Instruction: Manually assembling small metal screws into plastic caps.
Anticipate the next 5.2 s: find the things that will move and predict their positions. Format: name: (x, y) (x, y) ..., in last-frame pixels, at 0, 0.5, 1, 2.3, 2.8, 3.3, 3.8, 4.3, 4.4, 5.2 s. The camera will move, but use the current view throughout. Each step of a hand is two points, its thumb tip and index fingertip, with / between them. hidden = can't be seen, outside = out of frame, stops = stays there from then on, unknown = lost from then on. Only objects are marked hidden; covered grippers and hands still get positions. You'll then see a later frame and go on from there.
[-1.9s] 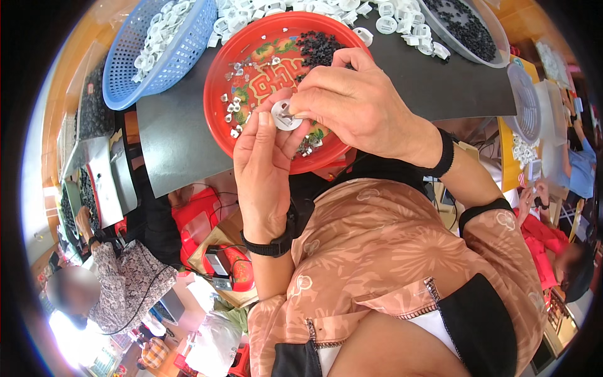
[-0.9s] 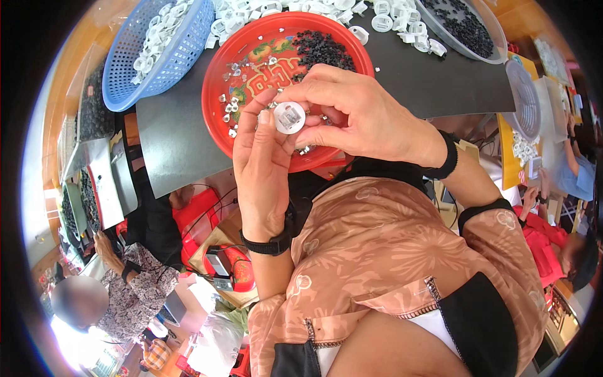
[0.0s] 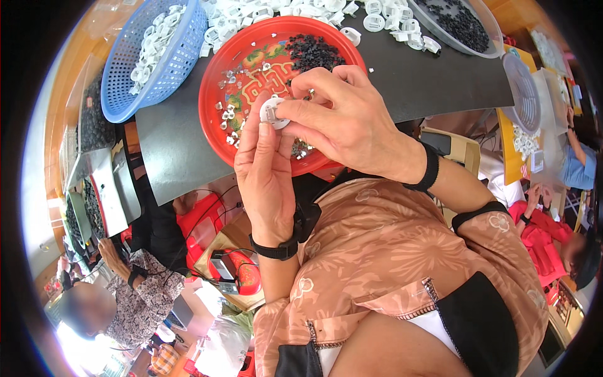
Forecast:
white plastic cap: (274, 113) (275, 109) (275, 111) (280, 118) (275, 120) (261, 134) (257, 131) (262, 131) (264, 129) (277, 133)
left hand: (261, 125)/(261, 97) (263, 121)/(265, 94) (265, 119)/(267, 93) (271, 118)/(273, 92) (266, 124)/(269, 94) (265, 133)/(262, 110) (246, 135)/(248, 107) (248, 133)/(251, 109) (252, 130)/(256, 107) (281, 121)/(285, 115)
right hand: (292, 132)/(284, 115) (290, 122)/(284, 112) (299, 126)/(300, 123) (292, 114)/(290, 105) (290, 119)/(285, 108) (346, 68)/(344, 64) (333, 74)/(330, 73) (333, 94)/(334, 88) (332, 97)/(334, 91) (310, 121)/(305, 108)

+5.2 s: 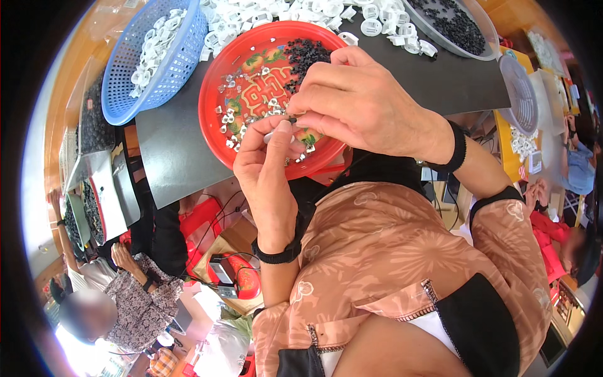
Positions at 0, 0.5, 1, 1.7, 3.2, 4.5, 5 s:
white plastic cap: (276, 138) (278, 136) (278, 135) (278, 134) (293, 114) (288, 122) (297, 121)
left hand: (280, 125)/(284, 119) (282, 126)/(285, 117) (282, 126)/(287, 113) (281, 125)/(286, 112) (277, 122)/(285, 96) (296, 136)/(286, 107) (286, 126)/(287, 100)
right hand: (308, 126)/(304, 113) (309, 120)/(310, 113) (313, 114)/(310, 106) (310, 120)/(313, 114) (308, 122)/(315, 112) (308, 133)/(310, 123) (359, 86)/(354, 75)

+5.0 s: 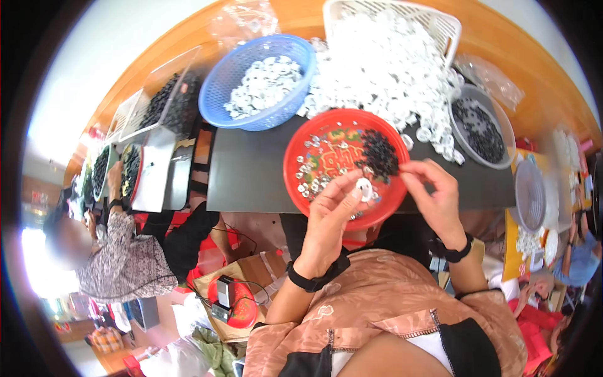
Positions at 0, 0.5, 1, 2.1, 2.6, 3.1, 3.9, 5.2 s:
left hand: (356, 190)/(360, 173) (235, 154)/(247, 147) (250, 158)/(250, 156) (243, 156)/(244, 153) (241, 156)/(240, 152) stops
right hand: (407, 178)/(406, 170) (451, 181)/(451, 179) (440, 172)/(444, 174) (439, 173)/(441, 180) (439, 173)/(441, 180) (439, 172)/(442, 179) (439, 174)/(444, 178) (440, 177)/(444, 181)

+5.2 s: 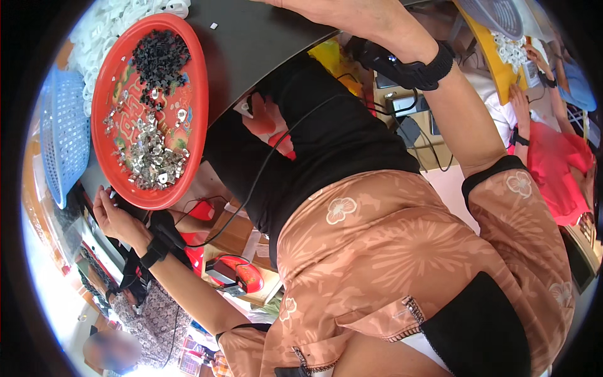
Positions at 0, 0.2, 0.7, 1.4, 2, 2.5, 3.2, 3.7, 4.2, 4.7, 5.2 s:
left hand: (100, 193)/(101, 187) (100, 193)/(101, 188) (100, 192)/(100, 186) (99, 192)/(101, 187) (100, 191)/(100, 186) (100, 192)/(99, 186) (99, 190)/(99, 184) (100, 192)/(100, 185) (100, 189)/(101, 184) (104, 186)/(105, 180) (105, 181)/(106, 176)

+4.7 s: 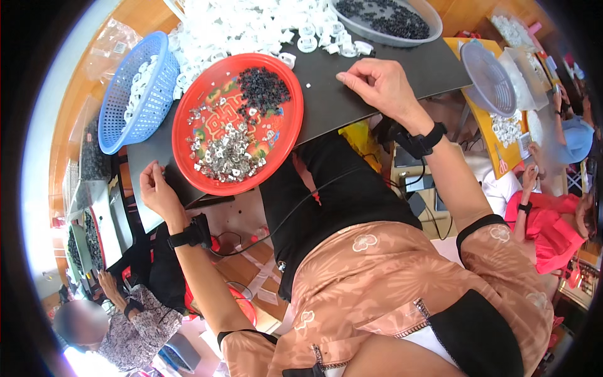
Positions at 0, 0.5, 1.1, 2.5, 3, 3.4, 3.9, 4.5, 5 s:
white plastic cap: (286, 60) (286, 60) (288, 58) (192, 166) (212, 158) (211, 155) (217, 153) (216, 155) (213, 137)
small metal clip: hidden hidden hidden hidden (226, 122) (222, 127) (220, 126) (210, 133) (210, 131)
left hand: (154, 165)/(155, 161) (157, 162)/(158, 159) (157, 167)/(159, 162) (187, 177)/(185, 159) (218, 155)/(209, 146) (216, 146)/(211, 141) (216, 144)/(216, 136) (204, 143)/(213, 141) (203, 145)/(201, 126)
right hand: (342, 78)/(355, 83) (343, 76)/(351, 76) (289, 55)/(289, 50) (259, 126)/(253, 122) (230, 119)/(229, 118) (232, 119)/(230, 117) (223, 123)/(221, 125) (220, 131)/(223, 128) (221, 127)/(230, 122)

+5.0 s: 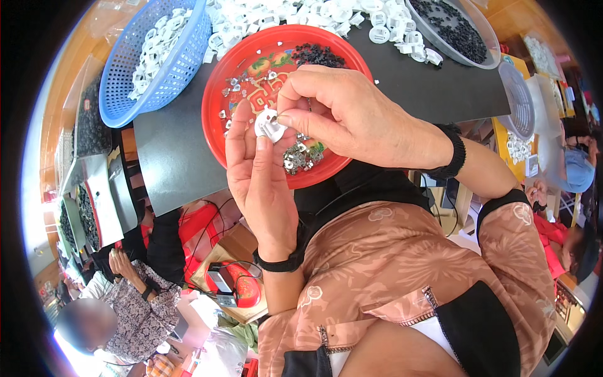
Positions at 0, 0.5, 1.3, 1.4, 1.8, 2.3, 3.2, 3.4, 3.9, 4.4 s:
white plastic cap: (270, 124) (269, 127) (275, 129) (274, 130) (271, 134) (272, 139) (256, 154) (264, 149) (271, 151) hidden
small metal clip: (274, 119) (270, 129) (276, 130) (275, 132) (271, 134) (272, 139) (256, 154) (264, 149) hidden hidden
small black plastic piece: hidden hidden hidden hidden hidden hidden (300, 93) (298, 92) (295, 108) (290, 129)
left hand: (258, 134)/(251, 105) (271, 137)/(251, 115) (261, 142)/(255, 114) (260, 141)/(255, 113) (262, 142)/(258, 113) (262, 147)/(257, 118) (248, 163)/(242, 127) (254, 152)/(255, 126) (273, 139)/(279, 130) (281, 136)/(288, 127)
right hand: (293, 118)/(300, 113) (292, 131)/(292, 120) (303, 135)/(290, 119) (301, 139)/(293, 118) (287, 148)/(285, 124) (288, 151)/(286, 130) (338, 94)/(340, 89) (317, 109)/(318, 102) (311, 115)/(307, 107) (319, 129)/(315, 127)

